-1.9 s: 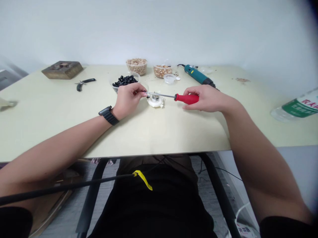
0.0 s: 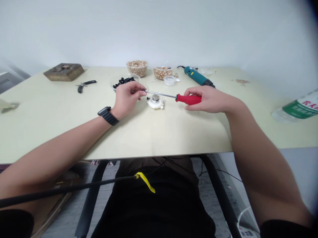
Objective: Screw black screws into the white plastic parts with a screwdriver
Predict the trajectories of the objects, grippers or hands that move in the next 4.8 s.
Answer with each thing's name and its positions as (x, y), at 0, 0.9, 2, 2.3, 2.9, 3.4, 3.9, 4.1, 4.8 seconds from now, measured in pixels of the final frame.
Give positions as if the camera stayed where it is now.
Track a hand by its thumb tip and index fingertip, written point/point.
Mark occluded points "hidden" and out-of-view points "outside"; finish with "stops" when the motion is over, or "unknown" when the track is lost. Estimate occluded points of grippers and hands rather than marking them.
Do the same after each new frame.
left hand: (144, 93)/(145, 92) (145, 95)/(146, 92) (143, 95)/(145, 94) (143, 96)/(145, 95) (145, 97)/(146, 96) (144, 96)/(145, 96) (146, 97)/(146, 96) stops
right hand: (186, 110)/(187, 104) (184, 111)/(187, 105) (178, 104)/(187, 102) (178, 100)/(190, 102) (180, 108)/(190, 97) (180, 106)/(191, 98) (180, 103)/(192, 101) (180, 104)/(191, 99) (180, 97)/(194, 104)

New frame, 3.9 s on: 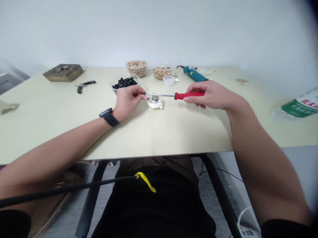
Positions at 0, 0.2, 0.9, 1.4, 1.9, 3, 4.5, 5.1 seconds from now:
red-handled screwdriver: (178, 96) (178, 97) (179, 97) (180, 98) (180, 98) (180, 99) (201, 102) (201, 102)
small black screw fitting: (147, 95) (147, 96) (148, 97) (149, 97) (149, 97) (149, 97) (160, 100) (170, 97)
left hand: (145, 97)/(145, 97) (145, 97)/(145, 97) (146, 99)/(146, 98) (147, 99)/(147, 99) (148, 98)/(147, 98) (148, 98)/(148, 98) (171, 106)/(155, 98) (158, 109)/(161, 96)
right hand: (179, 102)/(191, 100) (179, 104)/(190, 99) (179, 97)/(193, 104) (182, 102)/(192, 101) (181, 106)/(191, 101) (179, 102)/(190, 107) (152, 103)/(160, 102) (163, 101)/(171, 96)

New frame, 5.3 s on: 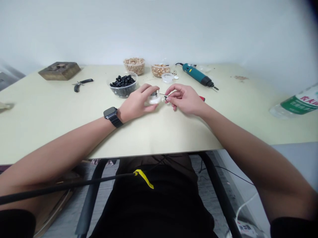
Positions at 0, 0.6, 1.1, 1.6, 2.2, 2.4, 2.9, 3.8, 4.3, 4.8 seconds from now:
white plastic part with metal core: (155, 99) (154, 99) (154, 99) (158, 99) (164, 99) (163, 98) (165, 97) (165, 96) stops
small black screw fitting: (165, 97) (164, 100) (164, 100) (162, 101) (155, 93) (153, 91) (152, 91) stops
left hand: (155, 106)/(160, 91) (158, 106)/(159, 92) (160, 107)/(159, 91) (158, 104)/(161, 101) (160, 97)/(154, 93) (157, 96)/(155, 87) (157, 93)/(152, 92) (158, 98)/(152, 87) (160, 96)/(150, 91) (157, 94)/(153, 88)
right hand: (161, 101)/(167, 96) (163, 105)/(161, 100) (161, 105)/(160, 102) (161, 106)/(163, 103) (153, 108)/(153, 92) (155, 104)/(152, 90) (160, 103)/(153, 92) (158, 104)/(153, 92) (157, 104)/(153, 93) (155, 105)/(152, 93)

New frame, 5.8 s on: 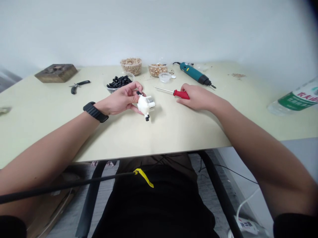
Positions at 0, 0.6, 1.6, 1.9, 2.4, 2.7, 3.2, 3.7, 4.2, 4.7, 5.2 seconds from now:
red-handled screwdriver: (177, 93) (174, 91) (173, 95) (175, 99) (175, 100) (176, 101) (175, 103) (178, 106) (161, 92) (160, 89) (168, 94)
white plastic part with metal core: (145, 106) (142, 107) (143, 110) (143, 112) (142, 114) (143, 117) (142, 116) (144, 121) (154, 108) (153, 103) (141, 100)
small black screw fitting: (139, 93) (137, 94) (138, 97) (139, 99) (139, 101) (140, 103) (139, 103) (142, 106) (145, 97) (145, 94) (135, 87)
left hand: (144, 99)/(140, 93) (141, 100)/(138, 95) (142, 103)/(141, 97) (142, 106)/(141, 99) (142, 108)/(141, 101) (143, 110)/(142, 103) (143, 109)/(141, 103) (145, 117)/(143, 107) (152, 102)/(146, 97) (163, 98)/(156, 98) (146, 94)/(139, 91)
right hand: (176, 99)/(181, 96) (177, 95)/(172, 92) (173, 100)/(173, 99) (176, 108)/(180, 100) (178, 110)/(183, 102) (177, 108)/(181, 106) (176, 106)/(182, 111) (181, 111)/(185, 111) (158, 114)/(160, 101) (151, 110)/(160, 97) (168, 100)/(168, 98)

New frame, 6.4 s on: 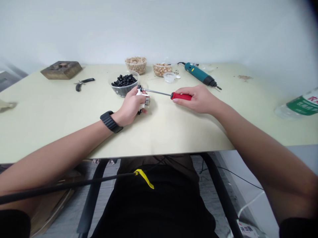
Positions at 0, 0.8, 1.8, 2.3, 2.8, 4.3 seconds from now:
right hand: (172, 101)/(173, 101) (172, 102)/(172, 101) (172, 102)/(176, 103) (172, 102)/(176, 103) (170, 100)/(175, 103) (167, 109)/(177, 103)

